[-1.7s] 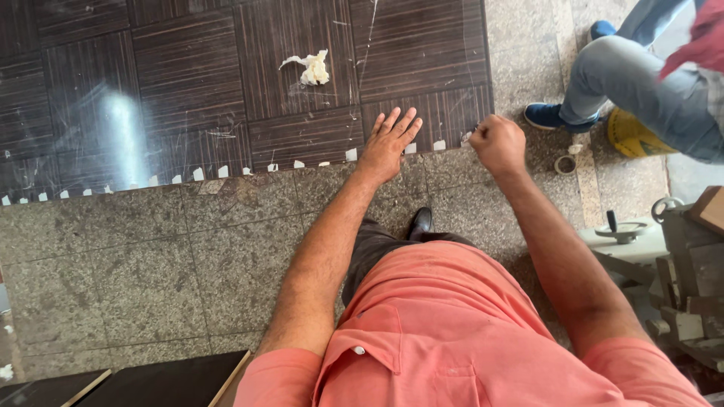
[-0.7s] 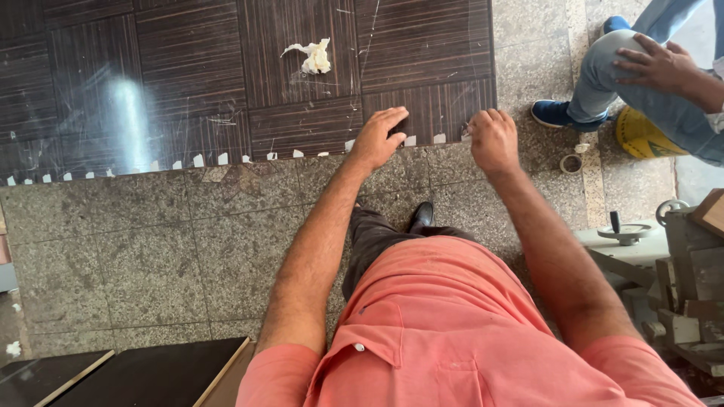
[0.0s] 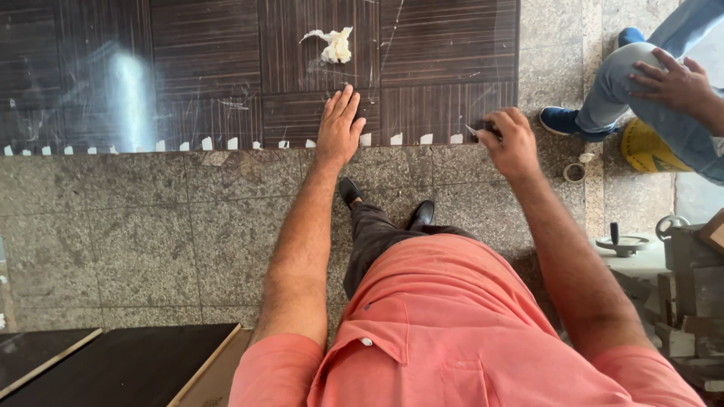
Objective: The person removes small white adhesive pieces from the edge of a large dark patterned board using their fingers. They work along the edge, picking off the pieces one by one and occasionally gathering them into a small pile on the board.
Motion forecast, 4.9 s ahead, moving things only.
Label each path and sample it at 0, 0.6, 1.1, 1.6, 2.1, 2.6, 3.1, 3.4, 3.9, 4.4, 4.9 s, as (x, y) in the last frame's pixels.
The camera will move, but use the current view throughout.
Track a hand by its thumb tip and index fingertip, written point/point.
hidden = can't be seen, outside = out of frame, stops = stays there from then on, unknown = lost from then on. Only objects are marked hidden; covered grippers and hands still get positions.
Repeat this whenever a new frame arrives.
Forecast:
white masking tape strip: (472, 131) hidden hidden (467, 138) (467, 138) (467, 138) (467, 138) (467, 138) (467, 138) (467, 138) (425, 152)
small white tape piece: (396, 139) (396, 139) (396, 139) (396, 139) (396, 139) (396, 139) (396, 139) (427, 132) (421, 141) (425, 140) hidden
left hand: (364, 121)/(356, 94) (368, 124)/(360, 96) (369, 126)/(362, 96) (367, 127)/(361, 98) (362, 127)/(356, 96) (359, 127)/(356, 95) (333, 113)/(325, 81) (338, 114)/(323, 80) (343, 118)/(329, 84) (383, 141)/(386, 107) (393, 168)/(395, 165)
right hand: (478, 135)/(484, 129) (473, 132)/(476, 133) (459, 134)/(466, 134) (450, 136)/(454, 133) (432, 135)/(437, 139) (424, 137)/(428, 138) (445, 137)/(450, 136) (455, 133)/(460, 136) (451, 149)/(452, 150) (477, 146)/(474, 149) (471, 163)/(471, 150)

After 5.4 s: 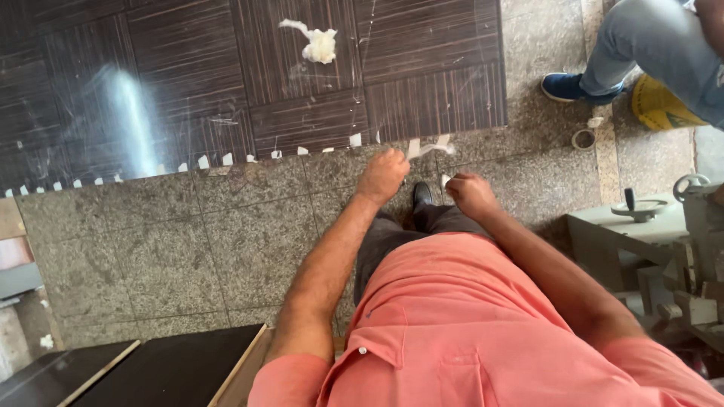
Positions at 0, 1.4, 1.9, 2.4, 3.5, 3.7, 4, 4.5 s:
white masking tape strip: (428, 147) (547, 82) (517, 56) (528, 61) (418, 107) (310, 58) (265, 28) (253, 8)
left hand: (403, 175)/(403, 176) (457, 109)/(468, 103) (429, 86)/(438, 84) (432, 88)/(441, 86) (420, 130)/(427, 130) (337, 86)/(343, 84) (314, 63)/(317, 62) (318, 60)/(320, 58)
right hand: (451, 190)/(450, 189) (544, 111)/(550, 100) (573, 88)/(591, 70) (580, 91)/(584, 81) (445, 137)/(443, 129) (449, 116)/(465, 95) (452, 108)/(476, 82) (455, 102)/(482, 79)

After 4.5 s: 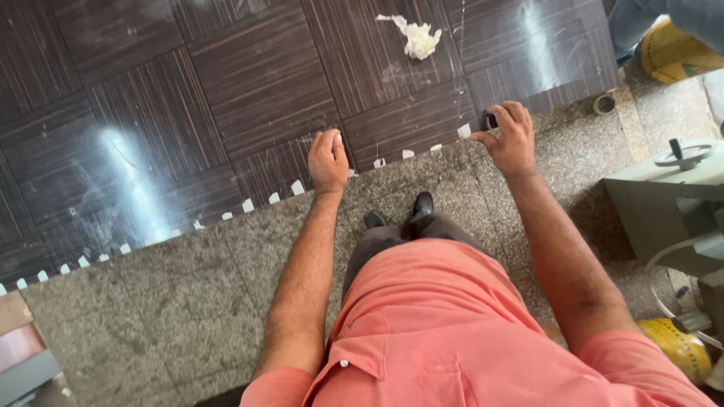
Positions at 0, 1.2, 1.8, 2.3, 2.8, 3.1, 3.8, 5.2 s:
white masking tape strip: (337, 138) (333, 139) (330, 142) (326, 140) (327, 157) (352, 165) (404, 193) (430, 117)
small white tape piece: (464, 131) (464, 131) (464, 131) (464, 131) (446, 141) (439, 147) (438, 151) hidden
left hand: (339, 134)/(339, 131) (333, 137)/(333, 134) (331, 138)/(331, 136) (326, 136)/(329, 137) (326, 153)/(331, 149) (353, 161)/(358, 156) (410, 185)/(414, 188) (433, 107)/(437, 109)
right hand: (471, 136)/(491, 111) (482, 121)/(488, 113) (475, 132)/(483, 124) (469, 136)/(473, 129) (446, 141)/(452, 132) (429, 156)/(429, 161) (447, 153)/(446, 155) (483, 142)/(494, 126)

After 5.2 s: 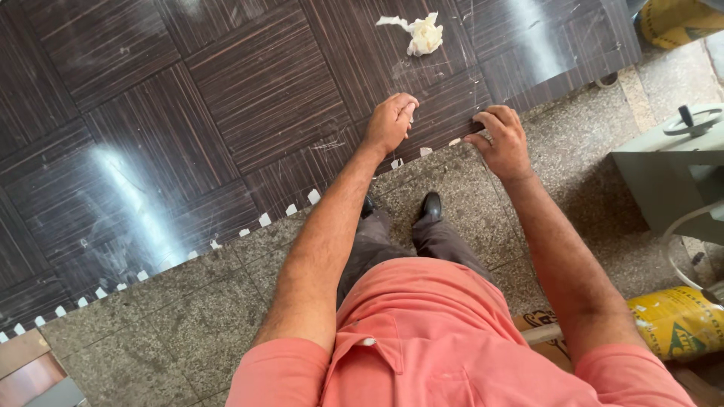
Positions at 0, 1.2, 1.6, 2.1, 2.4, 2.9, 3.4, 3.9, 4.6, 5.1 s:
white masking tape strip: (409, 114) (398, 120) (399, 120) (399, 131) (394, 135) (351, 161) (370, 184) hidden hidden hidden
small white tape piece: (455, 141) (455, 141) (455, 141) (455, 141) (455, 141) (450, 133) (444, 132) (429, 127) (453, 129) (474, 130)
small white tape piece: (425, 151) (425, 151) (425, 151) (425, 151) (425, 151) (425, 151) (425, 151) (425, 151) (416, 143) (402, 135)
left hand: (412, 103)/(417, 105) (396, 112)/(402, 113) (398, 112)/(403, 114) (396, 115)/(403, 116) (394, 131)/(400, 127) (361, 158)/(356, 168) (381, 183)/(382, 173) (398, 186)/(392, 184) (373, 176)/(368, 175) (376, 195)/(371, 191)
right hand: (465, 136)/(475, 119) (465, 132)/(473, 117) (473, 122)/(475, 115) (475, 116)/(479, 117) (463, 112)/(469, 115) (452, 115)/(457, 113) (442, 116)/(442, 114) (429, 117)/(433, 119) (418, 127)/(425, 126) (403, 130)/(407, 126)

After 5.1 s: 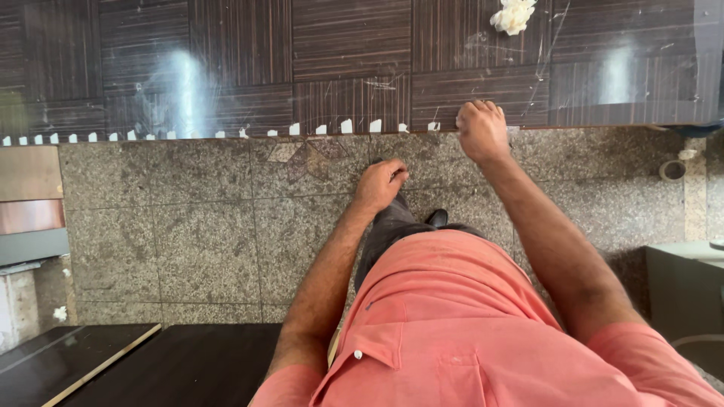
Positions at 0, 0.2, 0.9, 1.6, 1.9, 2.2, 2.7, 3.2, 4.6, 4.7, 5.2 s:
white masking tape strip: hidden hidden (429, 195) (464, 188) (447, 184) (446, 188) (404, 153) (382, 99) stops
small white tape piece: (514, 129) (514, 129) (514, 129) (519, 180) hidden hidden hidden hidden hidden hidden hidden
left hand: (408, 176)/(405, 171) (406, 179)/(402, 174) (440, 200)/(439, 193) (476, 174)/(482, 176) (459, 158)/(470, 157) (455, 167)/(459, 157) (412, 134)/(418, 134) (379, 98)/(380, 95) stops
right hand: (459, 127)/(464, 125) (463, 131)/(470, 127) (496, 203)/(495, 198) (492, 188)/(490, 184) (455, 184)/(458, 171) (452, 189)/(448, 170) (521, 143)/(527, 136) (501, 138)/(515, 122) stops

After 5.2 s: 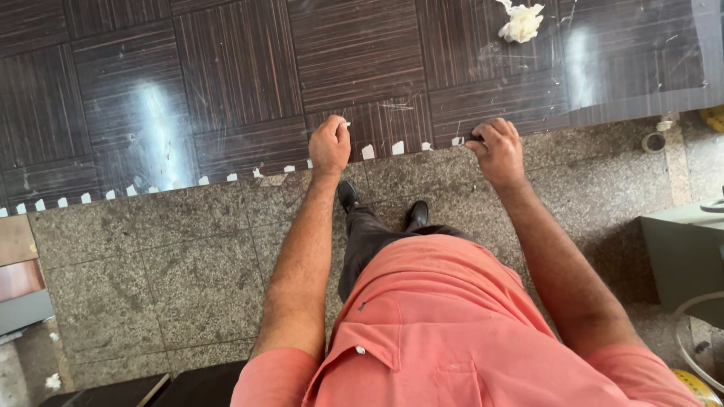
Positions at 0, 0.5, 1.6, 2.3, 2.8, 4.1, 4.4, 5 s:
white masking tape strip: (346, 124) (346, 122) (342, 124) (338, 137) (343, 144) (411, 191) (409, 192) (343, 139)
left hand: (342, 121)/(344, 120) (343, 121)/(344, 120) (340, 121)/(340, 121) (338, 124)/(341, 123) (341, 136)/(344, 132) (426, 163)/(426, 176) (420, 157)/(421, 158) (339, 120)/(346, 116)
right hand: (467, 142)/(477, 129) (476, 134)/(480, 126) (477, 128)/(481, 130) (478, 132)/(478, 135) (462, 135)/(465, 134) (454, 149)/(457, 147) (424, 174)/(422, 169) (442, 150)/(453, 121)

